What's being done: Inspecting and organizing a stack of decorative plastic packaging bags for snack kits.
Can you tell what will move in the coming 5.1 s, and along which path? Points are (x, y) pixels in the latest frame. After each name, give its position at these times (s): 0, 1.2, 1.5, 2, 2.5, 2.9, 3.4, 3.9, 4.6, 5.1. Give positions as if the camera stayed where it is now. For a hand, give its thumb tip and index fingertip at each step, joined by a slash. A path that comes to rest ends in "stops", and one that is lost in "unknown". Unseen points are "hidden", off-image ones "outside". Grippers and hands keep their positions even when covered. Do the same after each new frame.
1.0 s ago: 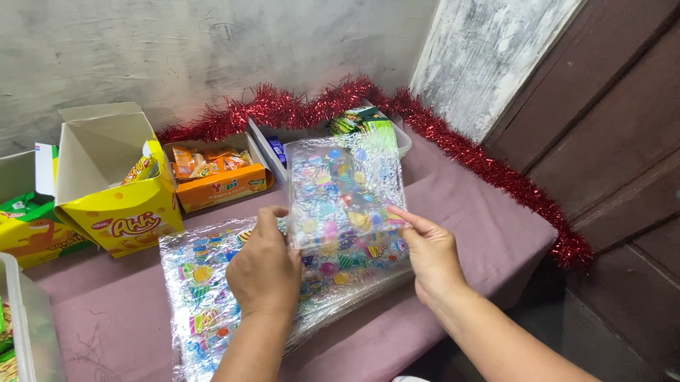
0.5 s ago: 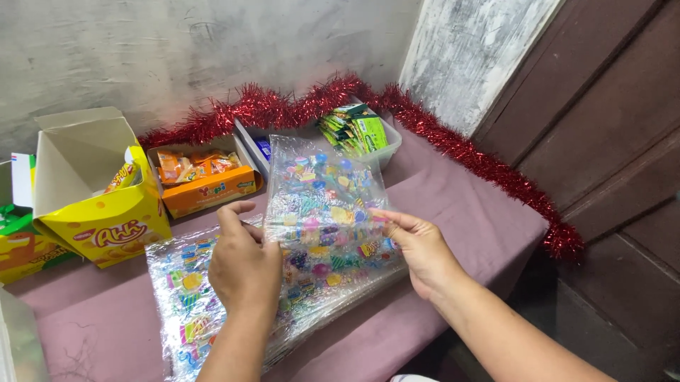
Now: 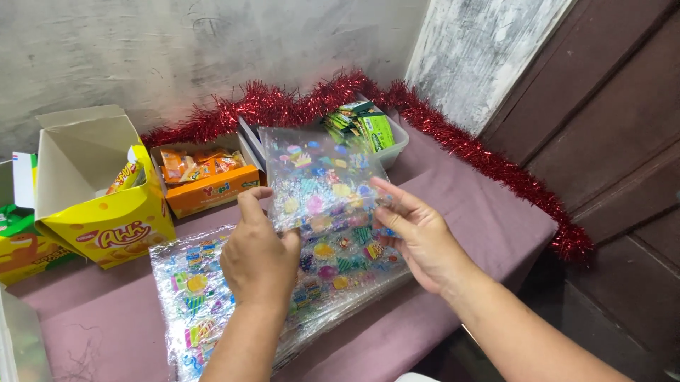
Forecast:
clear plastic bag with colorful party print: (322, 183) (321, 183) (318, 184) (315, 181) (300, 191) (272, 205) (274, 205) (260, 226) (239, 226) (247, 229)
left hand: (278, 240)/(265, 198) (268, 222)/(259, 227) (264, 230)/(262, 234) (264, 235)/(238, 210) (236, 255)/(228, 257) (211, 276)/(210, 275) (227, 279)/(225, 287) (245, 299)/(211, 298) (202, 309)/(180, 300) (238, 288)/(205, 297)
right hand: (376, 212)/(375, 184) (371, 224)/(366, 210) (370, 227)/(361, 212) (367, 225)/(359, 213) (359, 234)/(352, 224) (335, 249)/(329, 227) (340, 224)/(329, 226) (335, 237)/(323, 231) (324, 240)/(311, 233) (320, 242)/(306, 228)

